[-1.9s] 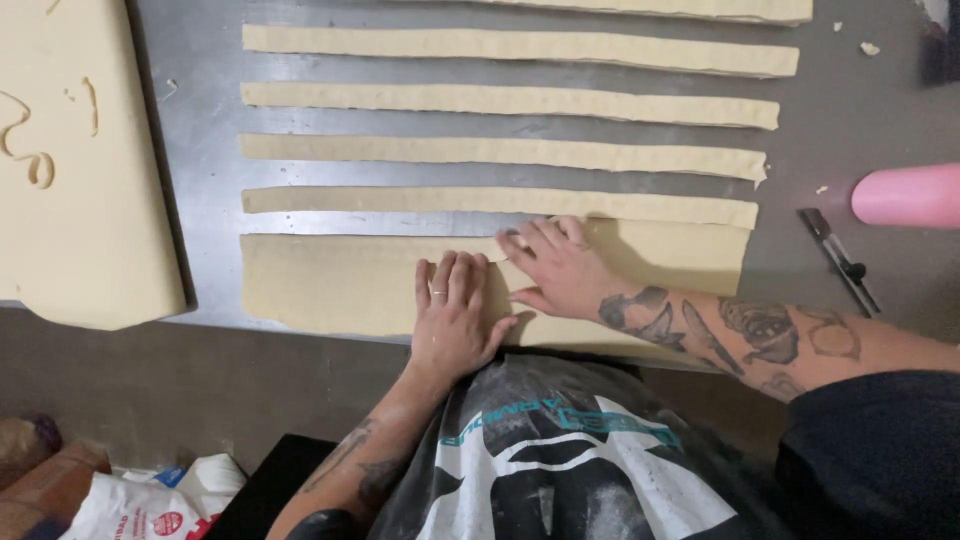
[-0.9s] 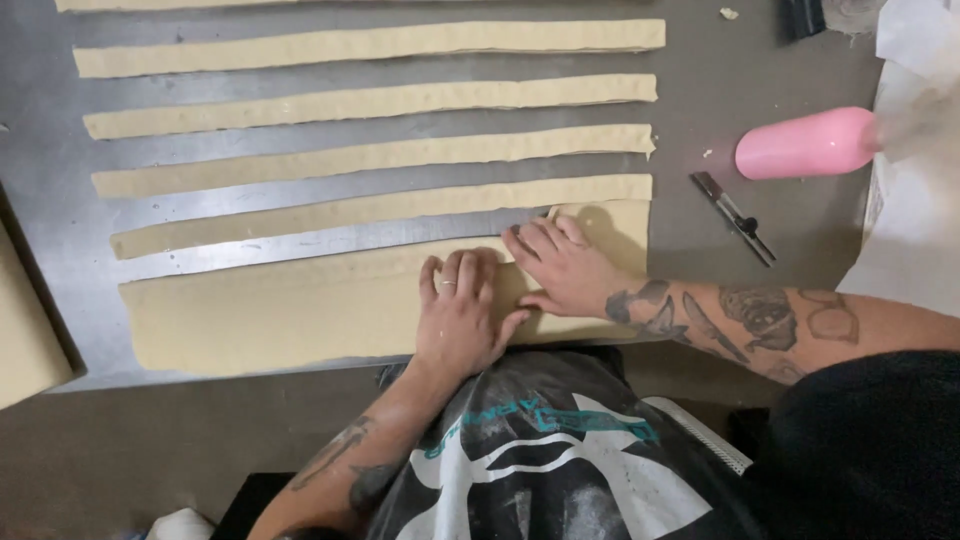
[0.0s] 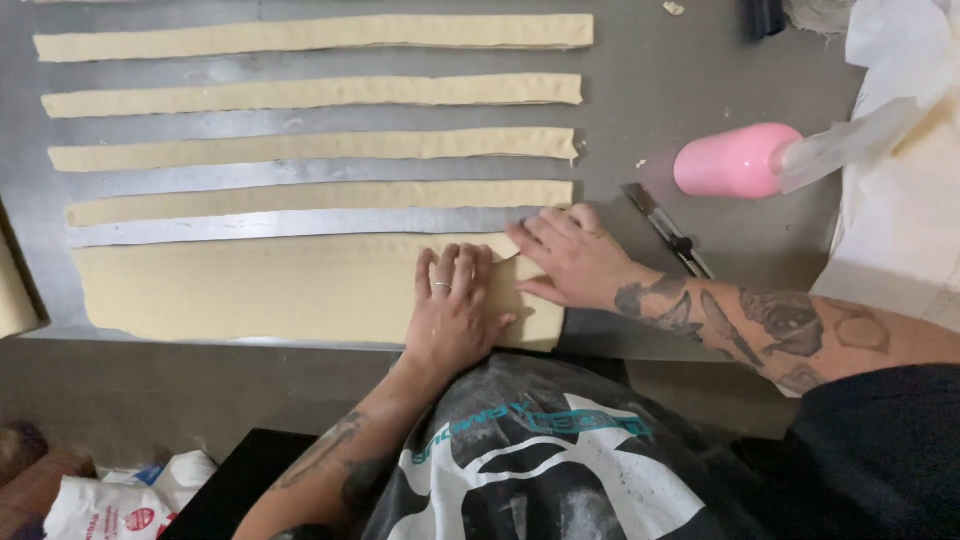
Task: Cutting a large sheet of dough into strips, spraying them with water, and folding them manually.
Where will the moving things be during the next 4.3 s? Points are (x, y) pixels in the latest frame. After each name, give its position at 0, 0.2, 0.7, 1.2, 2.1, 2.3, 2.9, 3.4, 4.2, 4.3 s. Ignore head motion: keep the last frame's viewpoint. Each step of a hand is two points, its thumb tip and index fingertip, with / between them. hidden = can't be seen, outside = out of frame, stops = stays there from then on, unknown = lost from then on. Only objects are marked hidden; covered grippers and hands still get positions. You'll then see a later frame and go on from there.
utility knife with black knob: (667, 234) (667, 234) (667, 234) (667, 234) (670, 226) (680, 225) (221, 268) (130, 269) (218, 267) (231, 266)
left hand: (519, 320)/(485, 252) (545, 322)/(515, 250) (559, 332)/(536, 256) (501, 327)/(472, 259) (373, 294)/(347, 252) (244, 274)/(201, 246) (58, 301)/outside (124, 295)/(93, 254) (183, 297)/(160, 256) (189, 297)/(168, 257)
right hand: (516, 292)/(506, 235) (540, 284)/(530, 236) (550, 301)/(555, 251) (533, 313)/(548, 255) (679, 247)/(689, 219) (685, 257)/(692, 231) (239, 286)/(246, 258) (152, 284)/(152, 264) (231, 282)/(247, 267) (245, 281)/(261, 267)

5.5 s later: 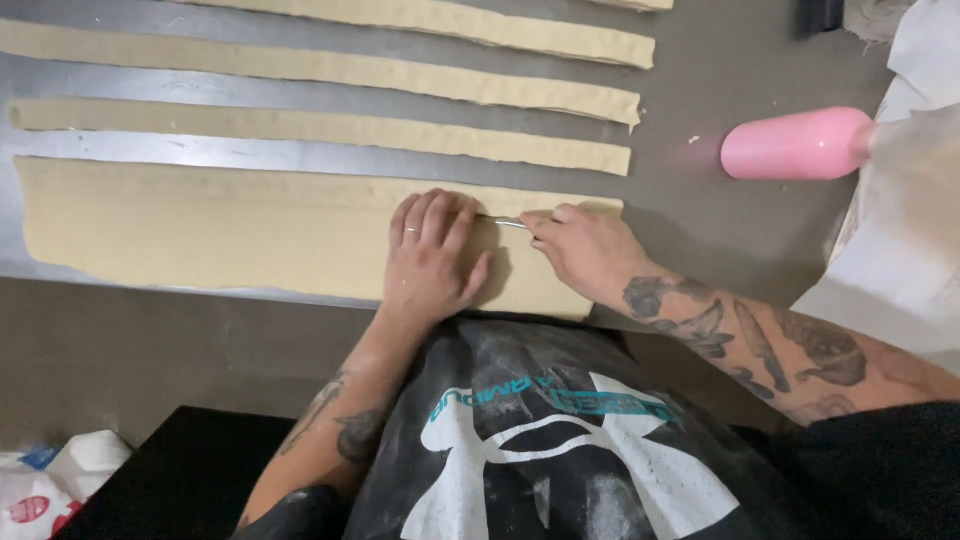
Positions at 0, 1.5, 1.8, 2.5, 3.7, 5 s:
utility knife with black knob: (519, 224) (685, 228) stops
pink spray bottle: (802, 144) (795, 138) (779, 153) (342, 292) (504, 337) (758, 282)
left hand: (492, 254)/(476, 206) (114, 204)/(39, 193) (229, 250)/(210, 223) (305, 320)/(330, 278) (489, 356)/(508, 351) (325, 370)/(345, 351)
right hand: (534, 239)/(536, 234) (831, 117)/(852, 150) (734, 90)/(749, 95) (160, 247)/(216, 230) (414, 270)/(439, 270) (829, 251)/(838, 227)

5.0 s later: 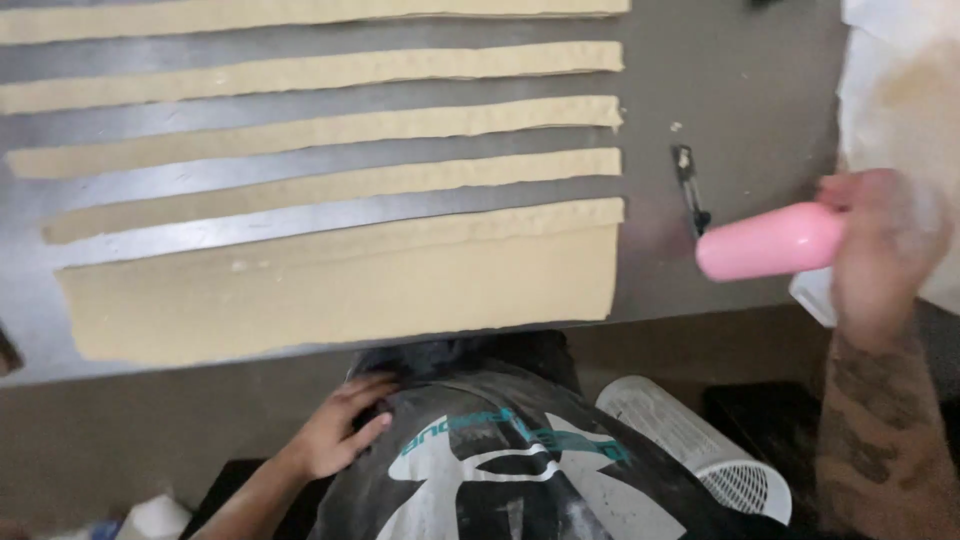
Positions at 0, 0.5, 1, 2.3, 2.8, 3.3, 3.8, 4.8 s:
pink spray bottle: (780, 240) hidden hidden hidden hidden hidden hidden (775, 139)
long dough sheet: (353, 285) (389, 279) (318, 306) (310, 308) (344, 297) (370, 297) (379, 302) (389, 298)
left hand: (384, 408)/(397, 385) (98, 311)/(59, 304) (94, 335)/(99, 321) (189, 384)/(135, 326) (254, 365)/(196, 307) (309, 355)/(245, 303) (349, 354)/(291, 297) (313, 351)/(254, 295)
right hand: (847, 200)/(852, 175) (623, 219)/(645, 218) (173, 318)/(119, 268) (222, 354)/(192, 308) (264, 349)/(226, 295) (315, 344)/(268, 298) (365, 340)/(317, 274) (411, 334)/(375, 274)

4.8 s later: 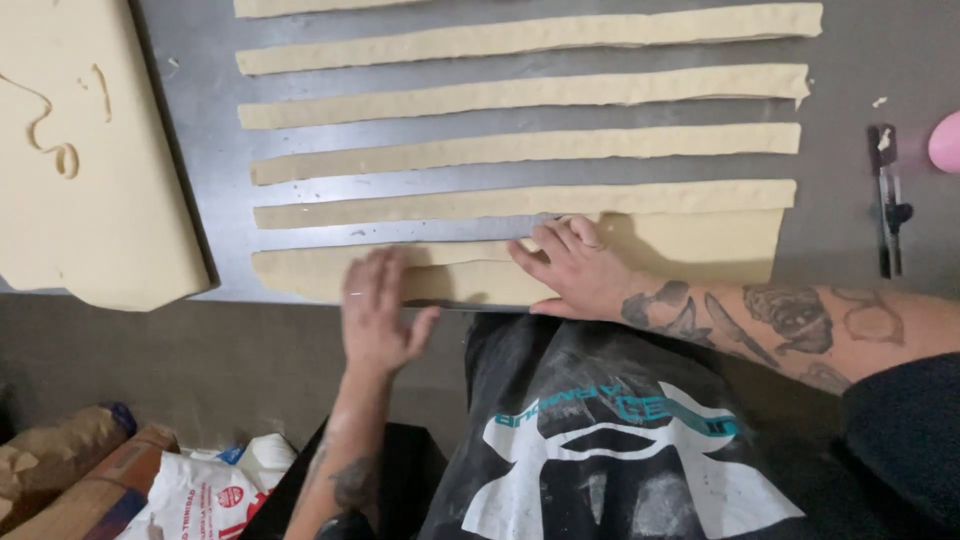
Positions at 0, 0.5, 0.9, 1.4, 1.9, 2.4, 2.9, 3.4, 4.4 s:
long dough sheet: (518, 270) (505, 273) (494, 276) (504, 268) (512, 276) (526, 276) (516, 274) (516, 276) (481, 274)
left hand: (443, 310)/(401, 250) (536, 324)/(496, 259) (581, 320)/(542, 252) (670, 307)/(616, 239) (692, 318)/(640, 246) (748, 332)/(726, 251) (752, 323)/(746, 262) (675, 306)/(684, 269) (537, 309)/(525, 266)
right hand: (531, 310)/(509, 244) (556, 294)/(554, 223) (587, 316)/(569, 252) (643, 307)/(624, 245) (691, 319)/(685, 250) (729, 326)/(747, 239) (733, 320)/(746, 263) (708, 313)/(728, 261) (632, 294)/(637, 259)

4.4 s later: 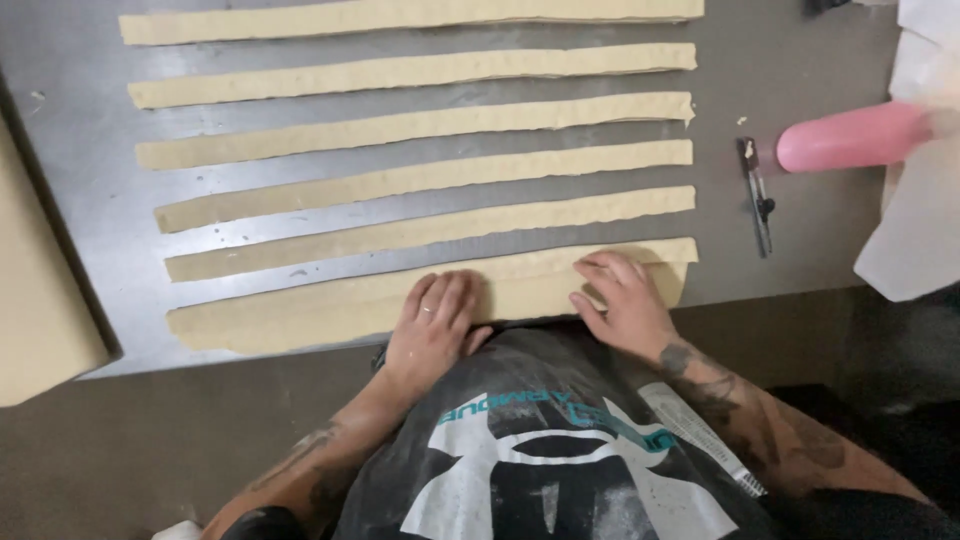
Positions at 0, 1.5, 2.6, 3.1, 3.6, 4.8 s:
utility knife with black knob: (756, 197) (753, 301) (713, 262) (669, 233) (425, 264) (296, 311)
long dough sheet: (432, 297) (460, 266) stops
left hand: (493, 324)/(477, 284) (818, 152)/(798, 179) (619, 317)/(591, 245) (445, 274)/(377, 241) (265, 321)/(204, 303) (230, 330)/(202, 322)
right hand: (574, 298)/(575, 266) (730, 326)/(740, 309) (708, 273)/(689, 261) (664, 239)/(660, 225) (457, 273)/(439, 241) (340, 306)/(307, 278)

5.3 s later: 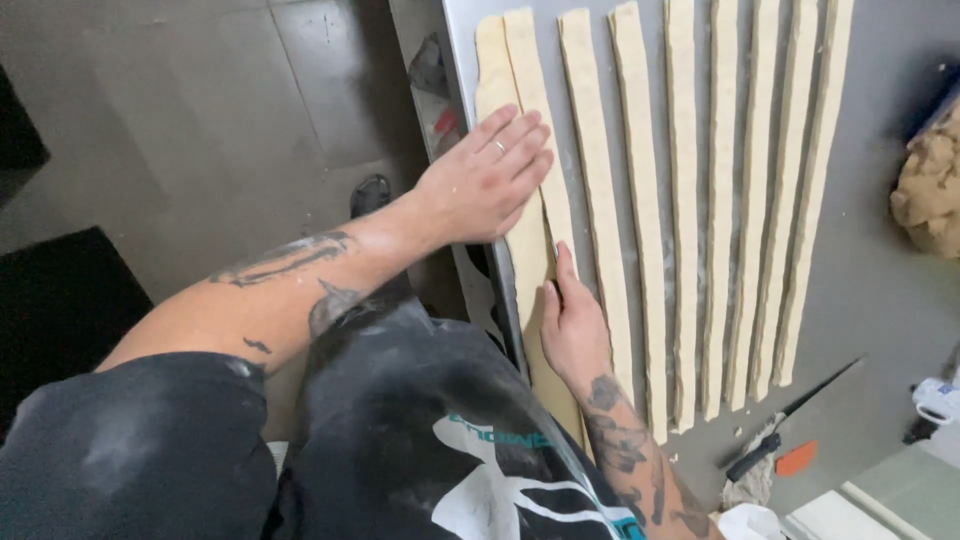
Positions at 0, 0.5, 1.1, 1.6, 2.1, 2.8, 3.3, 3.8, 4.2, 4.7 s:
utility knife with black knob: (552, 255) (573, 354) (586, 444) (592, 485) (601, 517) (636, 518) (636, 518) (636, 518) (636, 518) (661, 487)
pink spray bottle: (688, 535) (688, 535) (688, 535) (688, 535) (688, 535) (688, 535) (693, 536) (681, 512) outside outside
left hand: (530, 192)/(553, 155) (548, 327)/(580, 283) (567, 436)/(599, 393) (572, 474)/(605, 450) (581, 504)/(603, 482) (550, 178)/(549, 144) (533, 285)/(549, 269) (464, 340)/(473, 319) (324, 219)/(302, 200) (373, 327)/(365, 304)
right hand: (548, 285)/(560, 239) (568, 375)/(577, 333) (582, 456)/(590, 419) (587, 506)/(595, 470) (596, 531)/(601, 514) (594, 504)/(602, 507) outside (736, 495)/(744, 493) outside (650, 490)/(637, 473)

